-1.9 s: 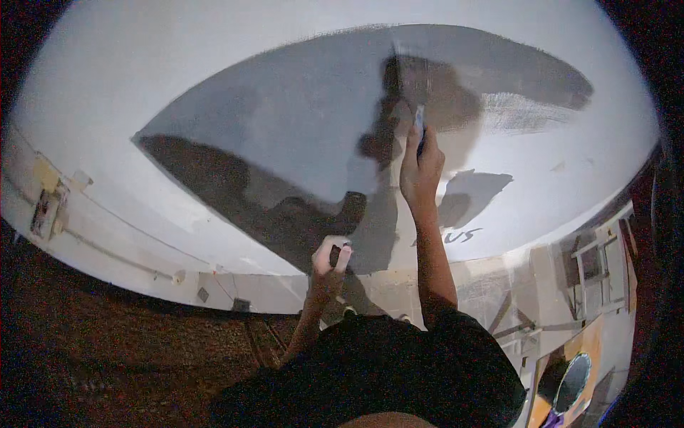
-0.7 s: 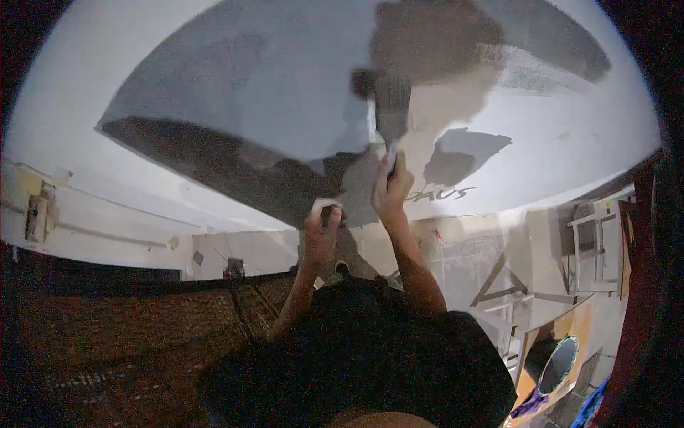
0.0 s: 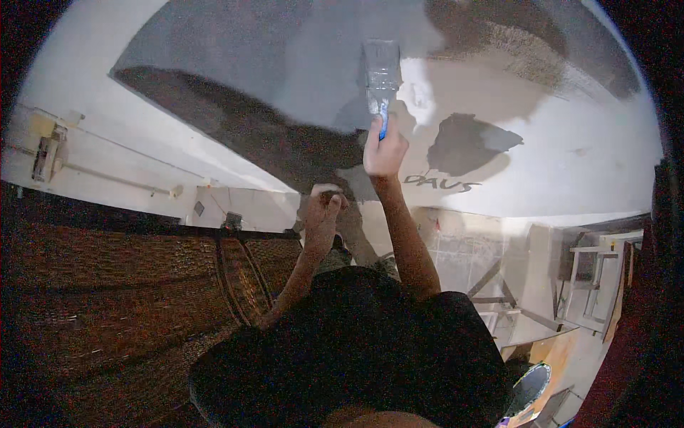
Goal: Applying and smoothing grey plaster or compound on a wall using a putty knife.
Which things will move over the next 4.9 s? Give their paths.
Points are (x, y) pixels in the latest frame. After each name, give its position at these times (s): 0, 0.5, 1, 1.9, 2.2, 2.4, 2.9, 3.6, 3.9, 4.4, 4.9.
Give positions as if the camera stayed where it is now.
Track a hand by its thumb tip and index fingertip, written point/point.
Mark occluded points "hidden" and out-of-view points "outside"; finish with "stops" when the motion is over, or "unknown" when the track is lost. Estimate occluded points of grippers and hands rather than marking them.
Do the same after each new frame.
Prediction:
paintbrush with blue handle: (382, 91) (376, 108) (372, 132) (386, 125) (393, 128) (395, 103) (393, 91) (412, 112) (397, 156) (394, 164) (384, 150)
left hand: (338, 194)/(338, 192) (344, 204)/(347, 205) (338, 217)/(341, 216) (330, 172)/(332, 173) (319, 173)/(323, 174) (321, 171)/(322, 171) (312, 169)/(314, 173) (325, 176)/(327, 178) (330, 181)/(333, 186) (358, 209)/(360, 211) (341, 208)/(345, 209)
right hand: (379, 122)/(382, 121) (373, 139)/(375, 136) (373, 159)/(374, 157) (383, 148)/(388, 147) (382, 154)/(386, 155) (382, 133)/(395, 123) (383, 120)/(388, 125) (402, 137)/(409, 140) (390, 179)/(395, 178) (392, 185)/(398, 179) (382, 173)/(387, 170)

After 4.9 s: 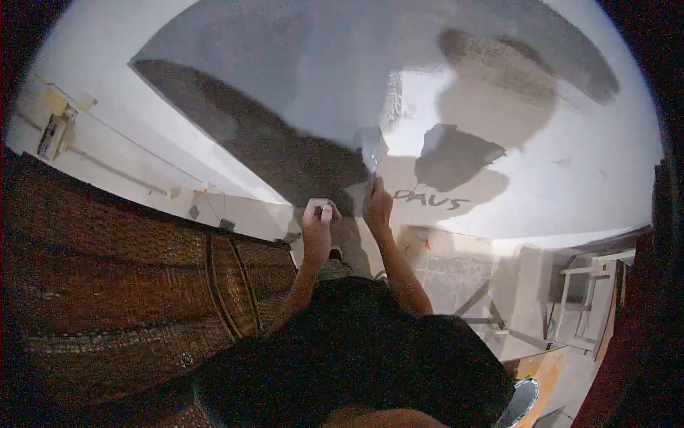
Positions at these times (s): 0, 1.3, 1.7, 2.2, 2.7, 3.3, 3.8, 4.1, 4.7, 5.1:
paintbrush with blue handle: (372, 158) (404, 150) (389, 157) (395, 138) (394, 128) (407, 166) (393, 150) (393, 146) (391, 142) (393, 155)
left hand: (327, 205)/(330, 207) (300, 158)/(307, 159) (303, 166)/(307, 170) (296, 168)/(300, 173) (302, 168)/(304, 173) (320, 169)/(323, 174) (336, 178)/(340, 183) (341, 191)/(343, 195) (335, 186)/(340, 191) (326, 172)/(331, 178)
right hand: (370, 180)/(374, 178) (392, 178)/(391, 177) (383, 175)/(384, 177) (386, 161)/(388, 162) (387, 151)/(387, 152) (405, 189)/(406, 191) (402, 174)/(400, 180) (399, 172)/(397, 174) (400, 168)/(397, 173) (398, 177)/(395, 182)

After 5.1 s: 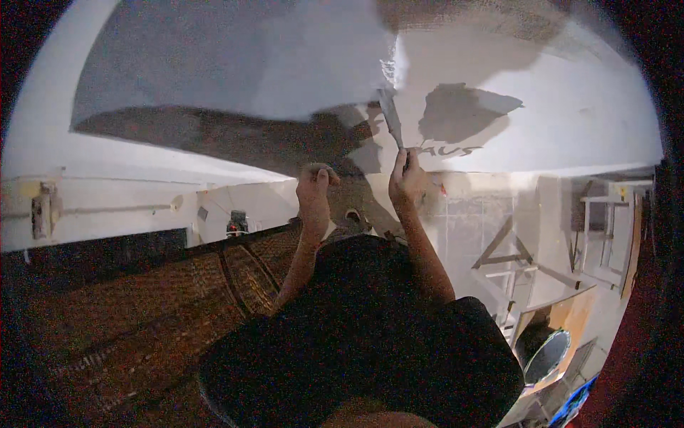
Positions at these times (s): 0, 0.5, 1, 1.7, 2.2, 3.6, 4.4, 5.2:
paintbrush with blue handle: (393, 124) (396, 125) (387, 136) (379, 77) (399, 75) (399, 99) (393, 105) (406, 111)
left hand: (320, 168)/(328, 172) (308, 154)/(313, 158) (296, 157)/(300, 162) (292, 163)/(297, 169) (278, 169)/(286, 172) (318, 206)/(325, 203) (323, 236)/(330, 233) (326, 156)/(334, 161)
right hand: (404, 150)/(402, 155) (399, 152)/(396, 156) (384, 159)/(383, 162) (376, 111)/(378, 117) (396, 115)/(397, 123) (405, 131)/(402, 134) (406, 132)/(402, 137) (414, 134)/(412, 141)

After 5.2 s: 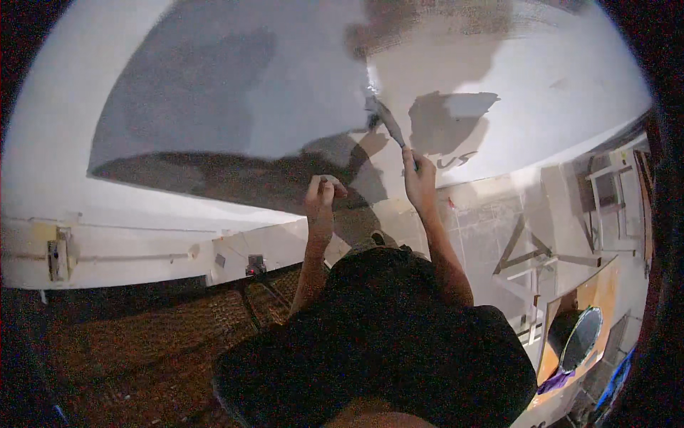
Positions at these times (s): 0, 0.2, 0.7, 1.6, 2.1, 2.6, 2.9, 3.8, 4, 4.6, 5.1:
paintbrush with blue handle: (393, 129) (393, 123) (396, 134) (389, 112) (399, 120) (402, 121) (400, 119) (401, 133) (408, 119) (401, 121) (400, 131)
left hand: (327, 180)/(335, 185) (329, 175)/(336, 179) (323, 174)/(328, 178) (324, 186)/(332, 191) (348, 222)/(356, 222) (349, 266)/(357, 261) (343, 254)/(352, 251) (313, 192)/(321, 195) (312, 190)/(319, 193) (303, 194)/(309, 197) (316, 193)/(320, 196)
right hand: (404, 148)/(405, 156) (402, 146)/(404, 154) (402, 153)/(403, 168) (402, 141)/(402, 150) (409, 142)/(411, 153) (412, 139)/(414, 143) (406, 140)/(407, 145) (401, 151)/(400, 163) (404, 145)/(406, 161) (402, 151)/(400, 153) (402, 154)/(402, 156)

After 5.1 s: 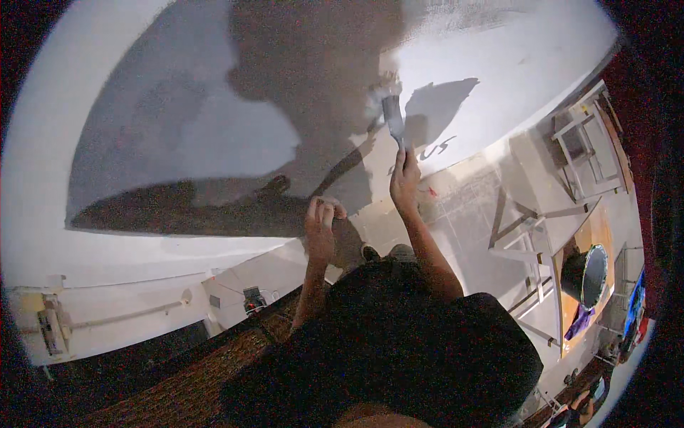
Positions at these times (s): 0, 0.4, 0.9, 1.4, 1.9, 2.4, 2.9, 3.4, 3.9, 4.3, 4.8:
paintbrush with blue handle: (397, 127) (400, 134) (400, 122) (405, 125) (430, 155) (518, 276) (578, 315) (594, 281) (587, 267) (586, 273) (600, 281)
left hand: (330, 204)/(333, 206) (325, 202)/(330, 203) (335, 196)/(341, 198) (345, 197)/(351, 200) (395, 238)/(401, 238) (487, 314)/(488, 312) (516, 353)/(516, 352) (543, 351)/(542, 349) (580, 327)/(577, 326) (591, 326)/(589, 323) (594, 319)/(589, 319)
right hand: (404, 149)/(401, 152) (406, 155)/(404, 161) (407, 146)/(408, 151) (413, 149)/(417, 152) (439, 168)/(440, 169) (526, 272)/(525, 267) (587, 314)/(584, 310) (599, 279)/(597, 274) (591, 267)/(588, 262) (589, 276)/(588, 270) (610, 276)/(604, 276)

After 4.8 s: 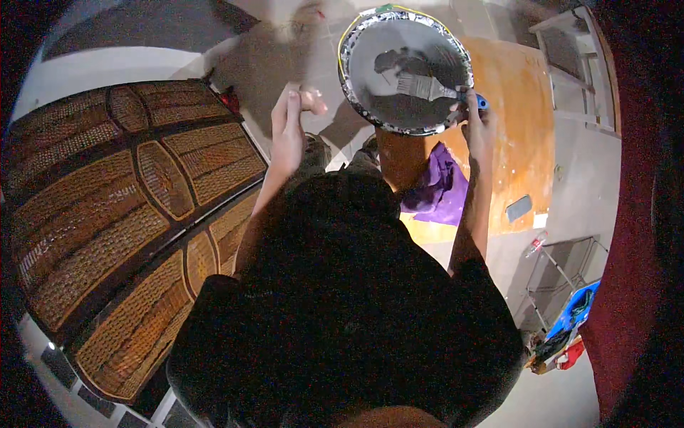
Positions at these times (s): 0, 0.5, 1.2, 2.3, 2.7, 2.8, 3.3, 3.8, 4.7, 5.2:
paintbrush with blue handle: (436, 91) (430, 112) (449, 73) hidden hidden hidden hidden hidden hidden hidden
left hand: (289, 89)/(312, 102) (311, 86)/(331, 97) (219, 49)/(236, 51) (120, 32)/(125, 30) (124, 8)/(129, 6) (126, 4)/(131, 3) (122, 2)/(128, 2) (120, 9)/(127, 7) outside outside
right hand: (470, 92)/(457, 93) (448, 104)/(442, 112) (471, 69)/(456, 64) unknown

